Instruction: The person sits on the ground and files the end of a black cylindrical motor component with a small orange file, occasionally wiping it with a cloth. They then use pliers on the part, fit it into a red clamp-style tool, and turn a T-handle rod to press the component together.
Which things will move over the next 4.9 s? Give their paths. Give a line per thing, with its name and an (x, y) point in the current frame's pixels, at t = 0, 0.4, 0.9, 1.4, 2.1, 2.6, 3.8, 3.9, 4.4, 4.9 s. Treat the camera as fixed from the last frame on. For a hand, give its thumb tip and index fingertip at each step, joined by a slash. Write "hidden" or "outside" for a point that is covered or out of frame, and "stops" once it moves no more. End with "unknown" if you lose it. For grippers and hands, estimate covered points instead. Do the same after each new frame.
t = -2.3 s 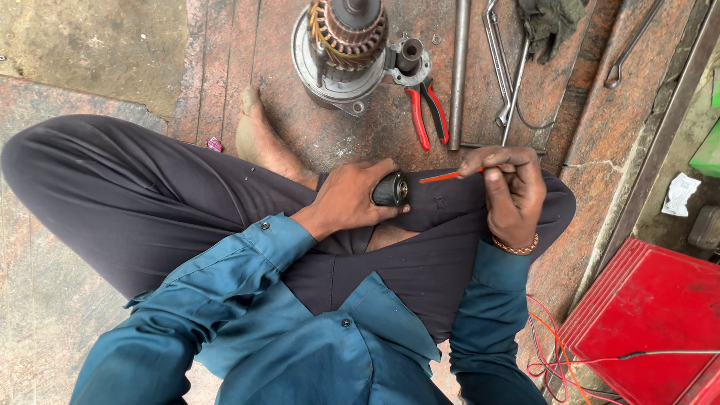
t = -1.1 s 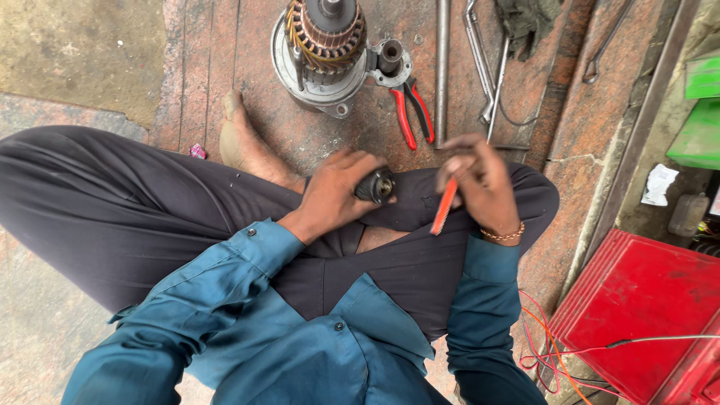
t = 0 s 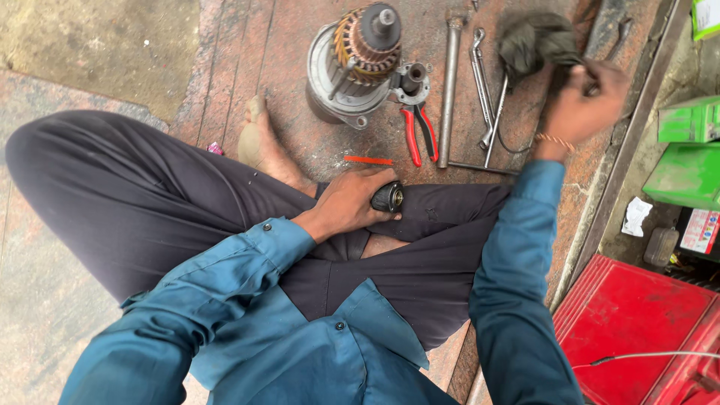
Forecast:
black cylindrical solenoid: (387, 197) (387, 189) (385, 185) (385, 186) (386, 184) (387, 187) (377, 177) (380, 176) (379, 175) (371, 170)
dark green cloth: (538, 43) (468, 147) (466, 142) (456, 147) (455, 147) (458, 146) (439, 152) (441, 150) (448, 148) (452, 136)
left hand: (397, 219)/(393, 183) (398, 210)/(393, 173) (395, 206)/(388, 166) (396, 207)/(389, 169) (398, 214)/(393, 168) (386, 193)/(391, 163) (378, 197)/(383, 155) (373, 188)/(384, 154) (366, 178)/(379, 152) (387, 193)/(380, 157)
right hand: (582, 63)/(591, 57) (459, 158)/(462, 146) (434, 168)/(447, 162) (404, 188)/(404, 172) (407, 184)/(405, 172) (403, 183)/(403, 176) (401, 184)/(396, 167) (402, 186)/(397, 166) (421, 167)/(414, 169) (556, 91)/(561, 81)

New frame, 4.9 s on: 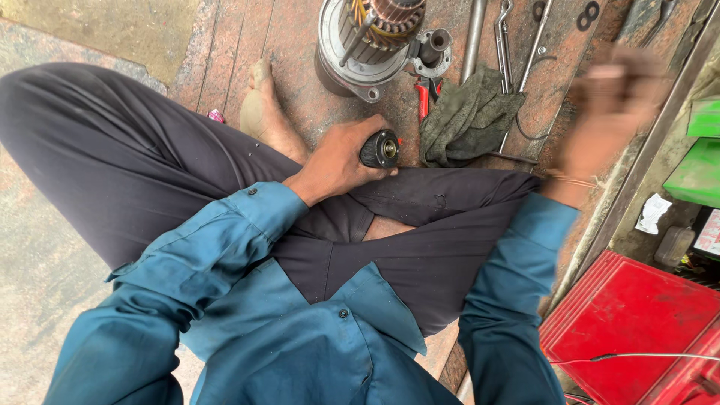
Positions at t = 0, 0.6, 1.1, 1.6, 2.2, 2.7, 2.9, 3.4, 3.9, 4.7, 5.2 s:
black cylindrical solenoid: (379, 149) (382, 153) (362, 140) (459, 133) (458, 131) (530, 15) (500, 14) (497, 32) (487, 33) (466, 47) (470, 48)
dark green cloth: (468, 117) (590, 75) (632, 51) stops
left hand: (395, 174)/(390, 135) (405, 184)/(397, 141) (352, 109)/(383, 131) (370, 130)/(394, 150) (401, 165)/(395, 158) (418, 142)/(430, 99) (414, 141)/(425, 107) (416, 143)/(423, 107) (416, 144)/(421, 106) (417, 149)/(422, 105) (417, 153)/(421, 105)
right hand: (584, 74)/(591, 63) (594, 79)/(614, 76) (369, 193)/(382, 125) (501, 145)/(449, 111) (505, 131)/(443, 113) (536, 29)/(523, 23) (497, 27)/outside (476, 55)/outside (445, 55)/(514, 1) (443, 74)/(476, 6) (420, 52)/(502, 27)

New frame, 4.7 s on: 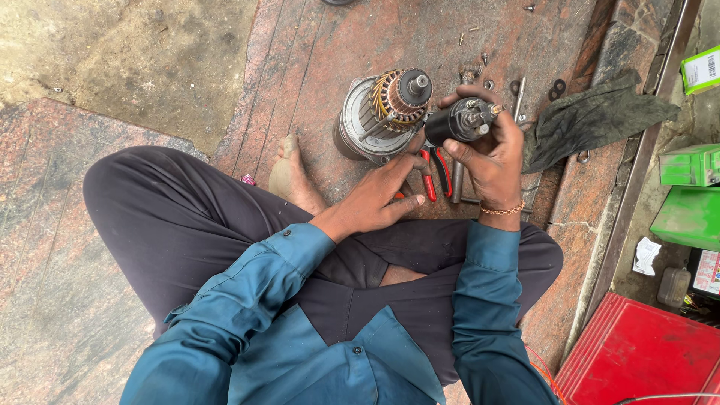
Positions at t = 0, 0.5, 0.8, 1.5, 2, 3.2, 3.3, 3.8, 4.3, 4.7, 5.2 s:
black cylindrical solenoid: (459, 121) (462, 120) (456, 118) (445, 125) (436, 117) (450, 123) (452, 123) (447, 116) (368, 70) (400, 113) (401, 114)
small orange file: (399, 196) (399, 196) (399, 196) (399, 196) (399, 196) (403, 189) (403, 188) (414, 194) stops
starter motor armature with red housing: (389, 108) (389, 108) (389, 108) (389, 108) (390, 109) (394, 104) (396, 104) (374, 98) (323, 103) (360, 126) (377, 142)
hollow dark steel cylinder: (343, 144) (343, 144) (343, 144) (343, 144) (343, 144) hidden hidden (369, 162) (413, 39) stops
left hand: (423, 203)/(425, 165) (423, 207)/(424, 165) (423, 208)/(425, 167) (369, 207)/(338, 199) (367, 159)/(378, 61) (414, 140)/(401, 68) (414, 139)/(401, 69) (395, 138)/(381, 58) (323, 93)/(323, 53) (364, 126)/(360, 88) (361, 150)/(364, 120)
right hand: (442, 142)/(464, 91) (420, 124)/(487, 104) (424, 134)/(469, 97) (425, 147)/(454, 110) (417, 142)/(446, 103) (396, 198)/(402, 188) (401, 195)/(413, 173) (346, 156)/(397, 127) (409, 95)/(423, 67) (368, 125)/(411, 90) (384, 132)/(417, 89)

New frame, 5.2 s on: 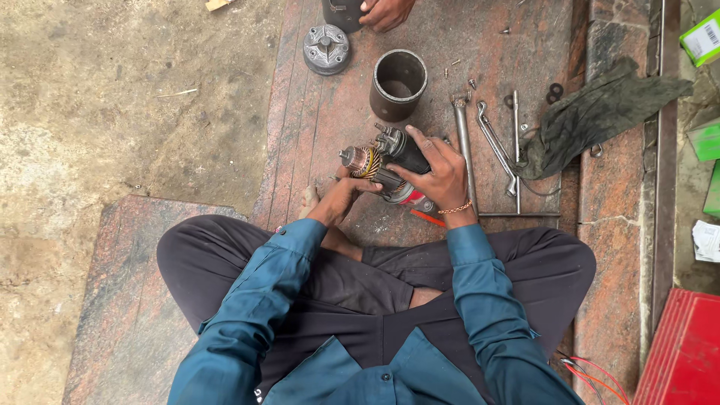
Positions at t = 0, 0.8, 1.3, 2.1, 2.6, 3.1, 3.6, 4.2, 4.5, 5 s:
black cylindrical solenoid: (403, 147) (371, 166) (360, 173) (351, 174) (336, 174) (343, 173) (343, 173) (355, 168) (363, 171) (368, 175)
starter motor armature with red housing: (385, 177) (363, 187) (365, 190) (379, 190) (367, 191) (371, 192) (370, 191) (382, 186) (394, 185) (400, 182)
small metal screw: (446, 73) (446, 73) (446, 73) (446, 73) (446, 73) (446, 73) (446, 73) (447, 71) (453, 97) (463, 143)
left hand: (378, 186)/(377, 159) (334, 151)/(331, 131) (363, 195)/(361, 148) (352, 192)/(352, 160) (338, 190)/(342, 161) (349, 196)/(354, 160) (367, 192)/(343, 165) (375, 177)/(346, 162) (385, 180)/(351, 169) (384, 190)/(361, 171)
right hand: (392, 166)/(411, 123) (372, 184)/(376, 144) (362, 191)/(363, 153) (401, 199)/(394, 166) (383, 206)/(379, 170) (387, 205)/(381, 168) (382, 203)/(377, 167) (453, 84)/(446, 61) (445, 83)/(438, 70) (464, 150)/(465, 139)

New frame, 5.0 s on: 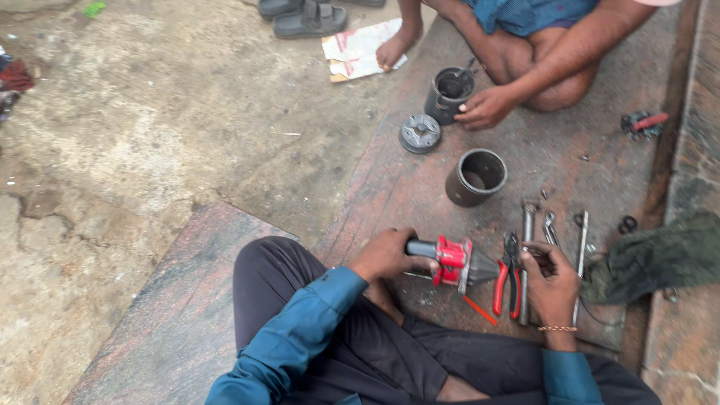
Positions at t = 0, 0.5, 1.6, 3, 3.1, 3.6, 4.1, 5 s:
black cylindrical solenoid: (421, 249) (406, 244) (439, 231) (441, 224) (441, 227) (434, 235) (416, 240) (410, 237)
starter motor armature with red housing: (449, 264) (432, 257) (460, 244) (461, 238) (460, 243) (451, 252) (438, 254) (435, 253)
small metal screw: (524, 247) (446, 262) hidden hidden hidden hidden hidden hidden
left hand: (433, 267)/(414, 242) (413, 267)/(403, 236) (433, 253)/(426, 220) (431, 240)/(438, 217) (428, 243)/(434, 222) (417, 251)/(425, 231) (404, 261)/(411, 233) (404, 259)/(405, 229)
right hand: (522, 254)/(525, 244) (449, 270)/(453, 260) (474, 265)/(471, 256) (456, 249)/(461, 231) (458, 260)/(465, 241) (460, 266)/(462, 247) (450, 268)/(449, 249) (447, 270)/(442, 248)

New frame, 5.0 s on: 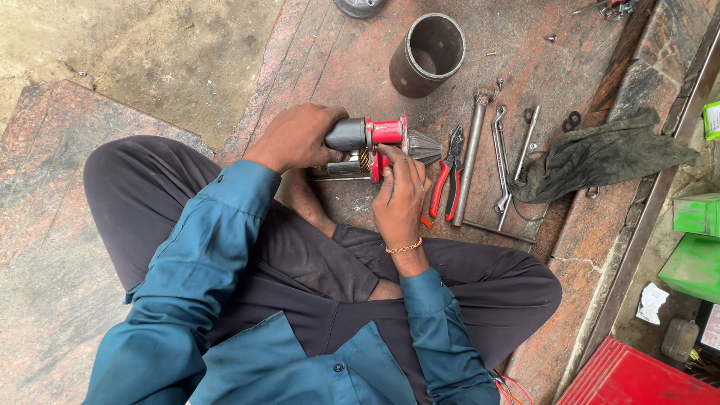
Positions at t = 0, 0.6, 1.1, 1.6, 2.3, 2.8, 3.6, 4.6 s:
right hand: (387, 172)/(382, 147) (391, 172)/(385, 148) (392, 174)/(383, 149) (395, 173)/(385, 151) (397, 173)/(389, 153) stops

